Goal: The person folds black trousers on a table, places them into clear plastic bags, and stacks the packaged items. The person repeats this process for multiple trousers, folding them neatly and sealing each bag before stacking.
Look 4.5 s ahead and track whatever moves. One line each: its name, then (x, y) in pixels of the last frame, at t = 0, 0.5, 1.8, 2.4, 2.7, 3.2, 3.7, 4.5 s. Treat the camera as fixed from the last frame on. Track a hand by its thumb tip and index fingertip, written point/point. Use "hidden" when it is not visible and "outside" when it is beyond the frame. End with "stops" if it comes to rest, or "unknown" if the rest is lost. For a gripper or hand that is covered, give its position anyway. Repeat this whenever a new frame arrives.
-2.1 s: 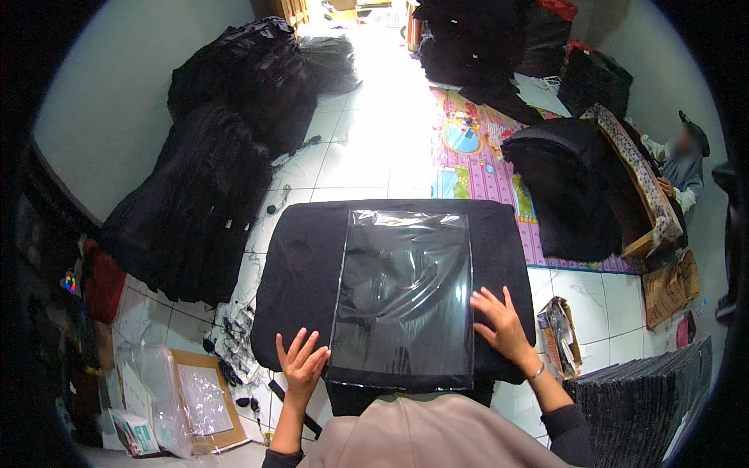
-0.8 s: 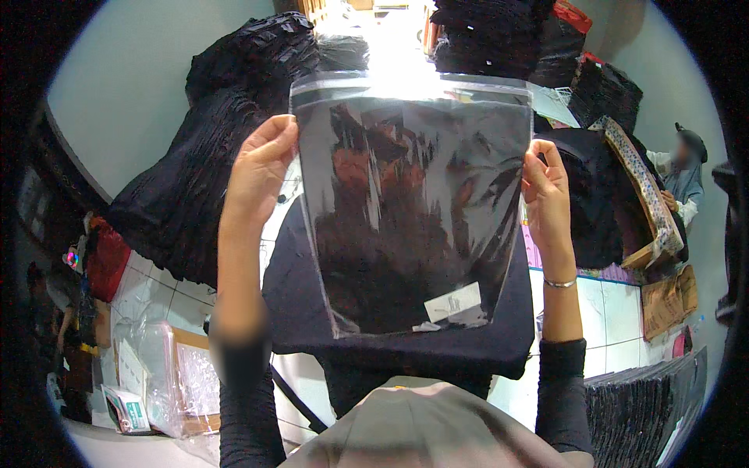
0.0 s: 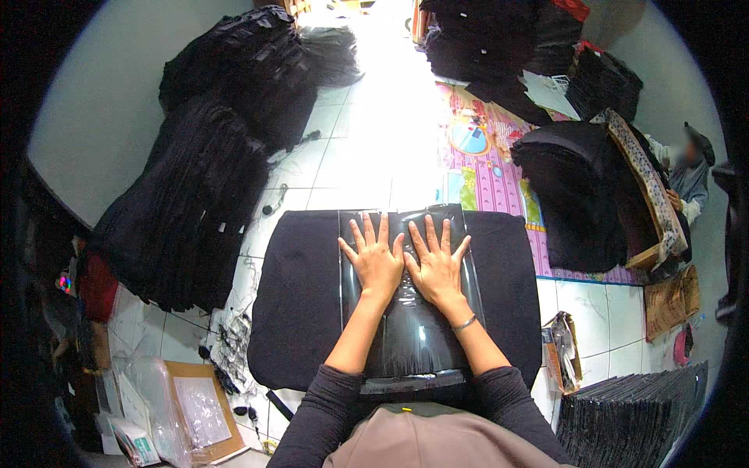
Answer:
black garment in clear plastic bag: (407, 297) (411, 292) (412, 280) (413, 278) (412, 277) stops
left hand: (401, 237)/(383, 213) (392, 325)/(381, 294) (350, 371)/(356, 346) (349, 359)/(341, 348) (346, 361)/(341, 357) (345, 353)/(342, 350) (346, 345)/(342, 345) (322, 350)/(295, 326)
right hand: (403, 257)/(409, 225) (383, 316)/(390, 286) (360, 372)/(366, 366) (629, 333)/(628, 337) (439, 366)/(441, 343) (429, 371)/(441, 353) (436, 347)/(452, 336) (467, 273)/(464, 262)

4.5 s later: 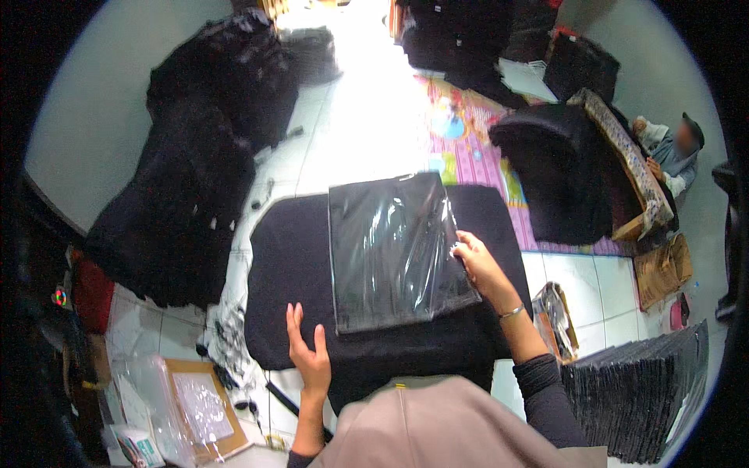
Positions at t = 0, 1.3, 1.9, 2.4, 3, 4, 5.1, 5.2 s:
black garment in clear plastic bag: (396, 252) (415, 256) (412, 251) (433, 248) hidden (691, 359) hidden hidden
left hand: (317, 329)/(289, 307) (391, 306)/(376, 279) (350, 318)/(365, 302) (318, 287)/(312, 258) (316, 289)/(313, 275) (313, 291)/(313, 279) (257, 364)/(264, 359) (247, 372)/(253, 362)

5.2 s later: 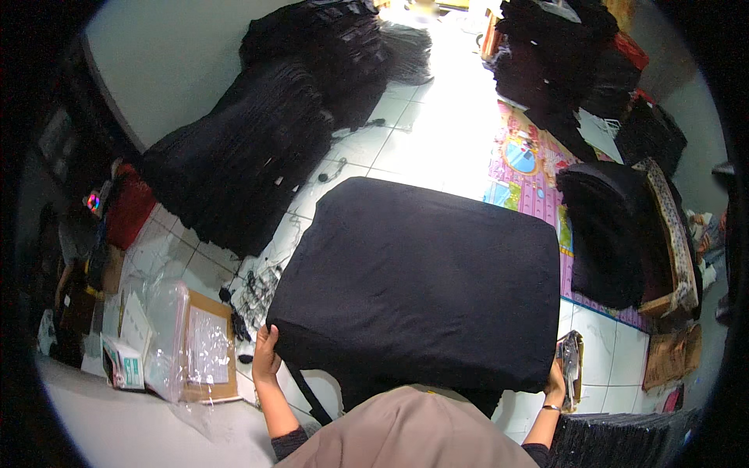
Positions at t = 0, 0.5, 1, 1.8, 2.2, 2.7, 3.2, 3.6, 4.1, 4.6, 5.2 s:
black T-shirt with white tag: (424, 281) (438, 285) (422, 250) (448, 242) (416, 261) (399, 261) (386, 256) (420, 256) (448, 264) (456, 265) (454, 278)
left hand: (271, 327)/(278, 320) (304, 357)/(308, 353) (270, 244)/(285, 246) (294, 260)/(278, 276) (303, 327)/(294, 325) (308, 312)/(302, 308) (325, 297)/(310, 288) (316, 283)/(299, 263) (278, 296)/(265, 311) (262, 299)/(258, 303) (263, 304)/(252, 312)
right hand: (549, 349)/(537, 346) (586, 384)/(596, 364) (636, 272)/(631, 268) (600, 282)/(601, 289) (561, 261)/(564, 252) (388, 213)/(399, 196) (390, 239)/(394, 234) (447, 308)/(453, 271) (563, 280)/(570, 287) (589, 304)/(585, 303) (568, 329)/(569, 329)

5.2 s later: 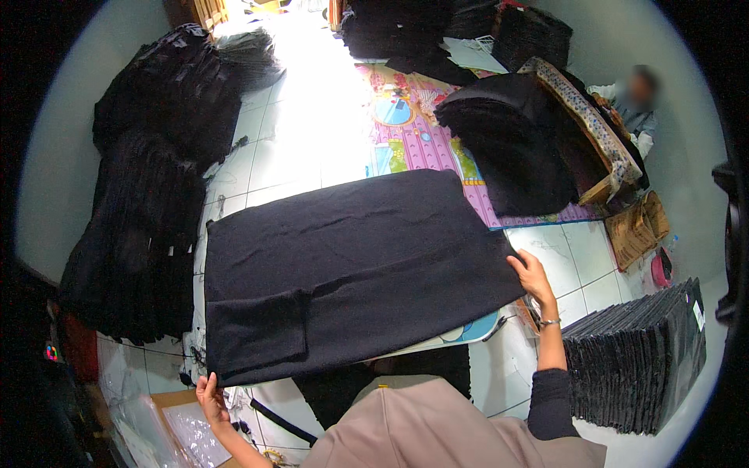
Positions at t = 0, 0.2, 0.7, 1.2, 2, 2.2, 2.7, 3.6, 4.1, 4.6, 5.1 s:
black T-shirt with white tag: (353, 275) (355, 276) (359, 277) (349, 283) (335, 265) (316, 271) (344, 275) (329, 313) (327, 323) (352, 313) (341, 285)
left hand: (213, 375)/(208, 387) (209, 382)/(202, 380) (327, 312)/(319, 304) (243, 373)/(215, 361) (208, 211)/(214, 218) (193, 241)/(197, 250) (209, 218)/(212, 223) (239, 337)/(236, 342) (254, 348)/(241, 368) (216, 284)/(216, 296) (202, 281)/(176, 259)
right hand: (508, 260)/(511, 259) (512, 285)/(513, 282) (518, 267)/(520, 266) (501, 286)/(507, 289) (489, 147)/(489, 142) (529, 147)/(526, 144) (466, 181)/(455, 187) (521, 258)/(513, 243) (330, 326)/(319, 311) (471, 209)/(465, 209) (467, 199)/(460, 175)

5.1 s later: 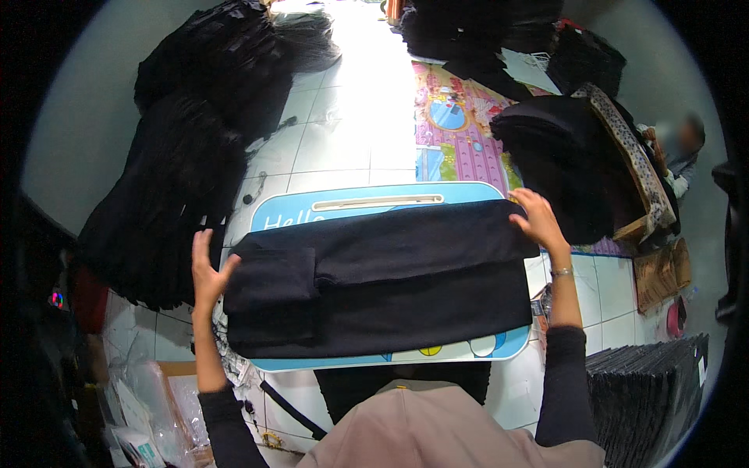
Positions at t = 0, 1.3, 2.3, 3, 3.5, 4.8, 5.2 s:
black T-shirt with white tag: (384, 284) (381, 279) (384, 286) (390, 278) (393, 275) (410, 275) (409, 284)
left hand: (236, 257)/(210, 231) (269, 299)/(279, 266) (283, 301)/(278, 278) (431, 258)/(451, 236) (361, 305)/(363, 257) (482, 266)/(489, 255) (501, 215)/(490, 205)
right hand: (515, 218)/(513, 193) (517, 247)/(501, 224) (459, 344)/(429, 273) (462, 347)/(381, 321) (498, 281)/(495, 258) (508, 246)/(495, 248) (497, 275)/(499, 255)

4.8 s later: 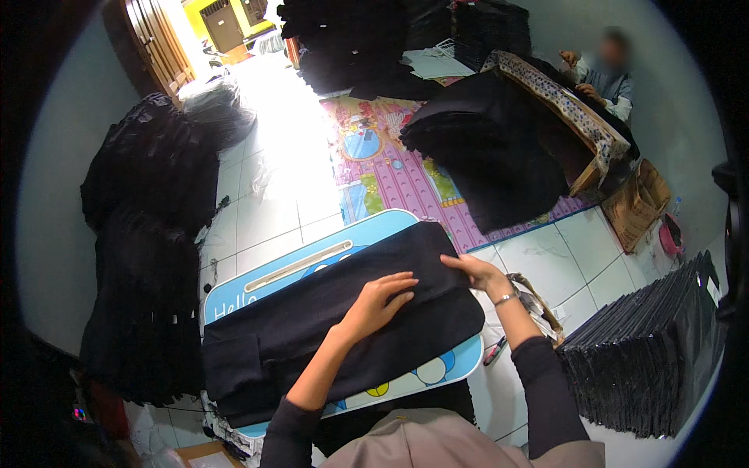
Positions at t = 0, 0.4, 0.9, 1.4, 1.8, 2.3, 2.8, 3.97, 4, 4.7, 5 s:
black T-shirt with white tag: (345, 324) (345, 333) (340, 330) (316, 358) (280, 389) (293, 362) (299, 357) (278, 354) (266, 345) (318, 328) (320, 329)
left hand: (409, 294)/(415, 280) (428, 230)/(415, 223) (407, 243)/(412, 225) (462, 351)/(465, 338) (459, 397)/(469, 381) (247, 394)/(252, 401) (234, 391)/(241, 396) (227, 387)/(218, 390) (221, 384)/(212, 387) (299, 387)/(290, 377) (299, 399)/(295, 391)
right hand: (442, 259)/(434, 264) (436, 294)/(432, 274) (450, 330)/(472, 319) (448, 275)/(434, 262) (513, 261)/(512, 247) (255, 303)/(261, 292) (241, 299)/(245, 293) (223, 272)/(253, 267) (219, 260)/(251, 253) (395, 369)/(387, 349) (431, 342)/(420, 325)

